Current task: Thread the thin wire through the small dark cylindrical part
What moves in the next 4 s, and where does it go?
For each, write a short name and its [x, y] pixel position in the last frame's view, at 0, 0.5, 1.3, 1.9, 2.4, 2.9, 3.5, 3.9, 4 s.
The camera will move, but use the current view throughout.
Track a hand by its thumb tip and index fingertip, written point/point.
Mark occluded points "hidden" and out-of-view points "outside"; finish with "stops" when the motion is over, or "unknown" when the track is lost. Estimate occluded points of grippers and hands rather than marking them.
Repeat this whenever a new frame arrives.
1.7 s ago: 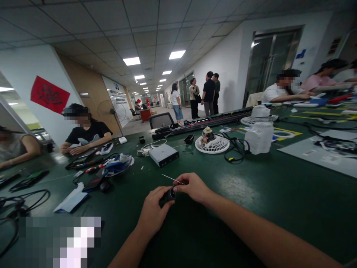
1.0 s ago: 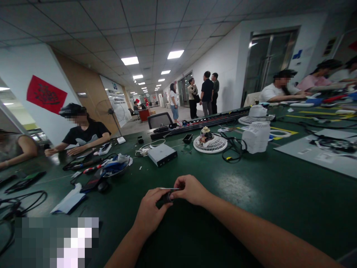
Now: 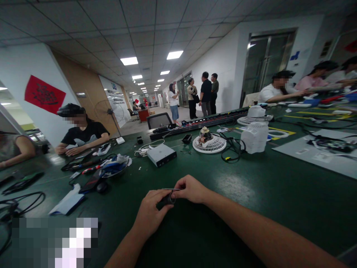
small dark cylindrical part: [165, 202] [165, 201] [156, 193] [157, 194] [158, 195] [159, 195] [155, 195] [160, 196] [160, 196]
thin wire-like metal tool with dark handle: [175, 189] [175, 193] [176, 182] [176, 187] [177, 189] [177, 186] [182, 173] [172, 182] [173, 179]
left hand: [170, 206]/[173, 193] [170, 204]/[173, 193] [160, 194]/[160, 186] [159, 196]/[161, 188] [159, 197]/[162, 189] [161, 198]/[164, 190] [158, 196]/[159, 187] [163, 198]/[163, 189] [163, 198]/[163, 189]
right hand: [172, 198]/[174, 197] [171, 201]/[173, 195] [178, 183]/[177, 183] [177, 188]/[176, 188] [178, 190]/[177, 191] [177, 188]/[177, 189] [178, 183]/[180, 182] [171, 197]/[174, 192] [173, 192]/[176, 191]

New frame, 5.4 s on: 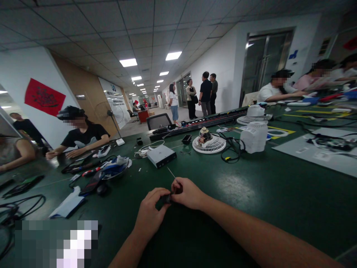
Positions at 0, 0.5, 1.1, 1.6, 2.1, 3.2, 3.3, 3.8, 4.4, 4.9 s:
small dark cylindrical part: [164, 200] [157, 194] [159, 197] [160, 198] [160, 198] [160, 198] [160, 198] [161, 198] [155, 195] [159, 197]
thin wire-like metal tool with dark handle: [176, 179] [176, 185] [177, 188] [176, 188] [178, 190] [178, 190] [177, 193] [178, 192] [183, 176] [179, 177]
left hand: [166, 204]/[170, 195] [160, 197]/[159, 189] [161, 199]/[163, 192] [162, 199]/[164, 192] [161, 201]/[164, 194] [162, 200]/[164, 193] [163, 201]/[165, 194] [163, 201]/[166, 194] [159, 196]/[159, 189] [162, 199]/[162, 191]
right hand: [171, 199]/[177, 192] [179, 187]/[177, 188] [178, 189]/[174, 188] [178, 189]/[175, 189] [179, 192]/[178, 194] [179, 192]/[178, 193] [179, 194]/[176, 196] [179, 193]/[176, 194] [179, 183]/[184, 184] [179, 188]/[181, 188]

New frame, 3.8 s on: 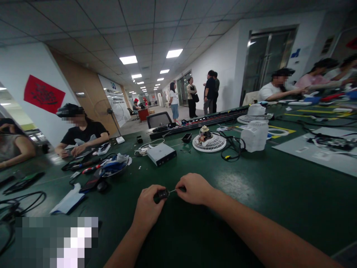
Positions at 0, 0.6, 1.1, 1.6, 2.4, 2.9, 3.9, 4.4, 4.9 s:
thin wire-like metal tool with dark handle: [178, 190] [183, 174] [179, 175] [181, 172] [175, 181] [175, 180] [177, 184] [176, 180] [174, 186]
left hand: [163, 198]/[166, 191] [158, 194]/[159, 186] [162, 197]/[162, 189] [166, 198]/[166, 186] [168, 203]/[169, 198] [167, 201]/[166, 201] [168, 203]/[165, 207] [166, 198]/[163, 200] [160, 194]/[157, 196]
right hand: [179, 191]/[176, 192] [179, 181]/[184, 181] [179, 186]/[181, 186] [171, 190]/[182, 180] [173, 197]/[182, 190] [172, 197]/[182, 190] [172, 199]/[179, 194] [169, 191]/[176, 192] [177, 187]/[170, 186]

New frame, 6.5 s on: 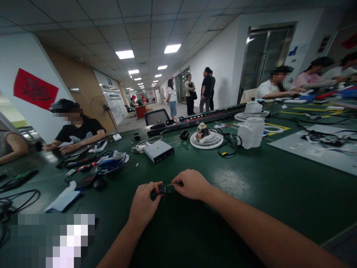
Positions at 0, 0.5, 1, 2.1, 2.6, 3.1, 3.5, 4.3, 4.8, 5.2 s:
small dark cylindrical part: [158, 191] [149, 188] [156, 189] [162, 197] [157, 190] [156, 190] [157, 191] [158, 192] [154, 190] [156, 191]
thin wire-like metal tool with dark handle: [175, 183] [175, 173] [178, 170] [175, 178] [174, 176] [171, 183] [173, 186] [174, 187] [182, 189] [179, 176]
left hand: [159, 194]/[158, 195] [152, 186]/[150, 180] [158, 192]/[158, 178] [166, 197]/[168, 195] [159, 192]/[158, 180] [158, 193]/[158, 183] [158, 195]/[161, 186] [159, 195]/[163, 185] [156, 192]/[157, 182] [157, 193]/[158, 183]
right hand: [174, 186]/[171, 187] [168, 185]/[176, 184] [170, 186]/[179, 181] [167, 197]/[173, 188] [175, 179]/[173, 179] [174, 183]/[168, 184] [176, 187]/[170, 187] [176, 186]/[172, 188] [183, 207]/[186, 196] [174, 186]/[176, 188]

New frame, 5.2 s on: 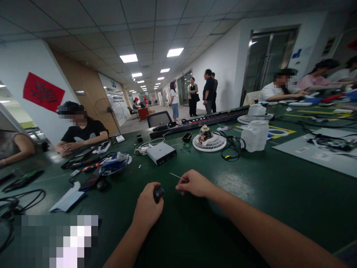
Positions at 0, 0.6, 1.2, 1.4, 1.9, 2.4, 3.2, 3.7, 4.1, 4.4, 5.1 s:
small dark cylindrical part: [158, 193] [164, 196] [165, 198] [164, 197] [156, 189] [159, 192] [155, 192] [162, 194] [165, 196] [165, 198] [165, 199]
thin wire-like metal tool with dark handle: [181, 179] [176, 181] [175, 183] [174, 184] [175, 183] [174, 184] [180, 187] [179, 180] [177, 181] stops
left hand: [160, 196]/[161, 185] [171, 199]/[171, 187] [168, 201]/[172, 191] [169, 200]/[171, 189] [161, 192]/[159, 184] [163, 194]/[163, 186] [158, 192]/[158, 185] [165, 197]/[166, 188] [170, 200]/[172, 189] [169, 201]/[172, 191] [170, 204]/[173, 194]
right hand: [176, 188]/[179, 190] [171, 192]/[169, 190] [172, 195]/[170, 191] [169, 195]/[169, 191] [177, 184]/[172, 184] [176, 188]/[172, 187] [181, 205]/[183, 199] [175, 188]/[170, 186] [172, 193]/[171, 190] [173, 194]/[172, 192] [172, 198]/[171, 193]

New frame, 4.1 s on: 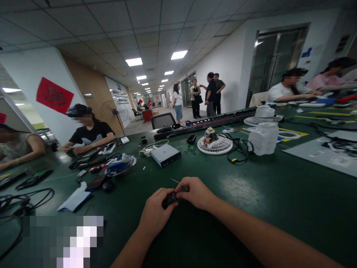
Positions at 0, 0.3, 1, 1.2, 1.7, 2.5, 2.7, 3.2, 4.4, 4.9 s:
thin wire-like metal tool with dark handle: [182, 185] [182, 186] [181, 187] [179, 188] [180, 191] [181, 193] [181, 189] [182, 194] [182, 191] [188, 182]
left hand: [175, 204]/[177, 193] [174, 205]/[178, 195] [175, 207]/[178, 197] [174, 203]/[176, 193] [166, 199]/[167, 192] [166, 199]/[169, 193] [168, 199]/[169, 192] [168, 201]/[170, 195] [169, 201]/[170, 192] [168, 198]/[167, 190]
right hand: [178, 197]/[176, 194] [178, 198]/[177, 195] [177, 202]/[176, 196] [175, 198]/[175, 193] [183, 192]/[178, 192] [184, 193]/[179, 194] [184, 190]/[179, 191] [185, 194]/[179, 196] [185, 190]/[182, 191] [185, 189]/[188, 184]

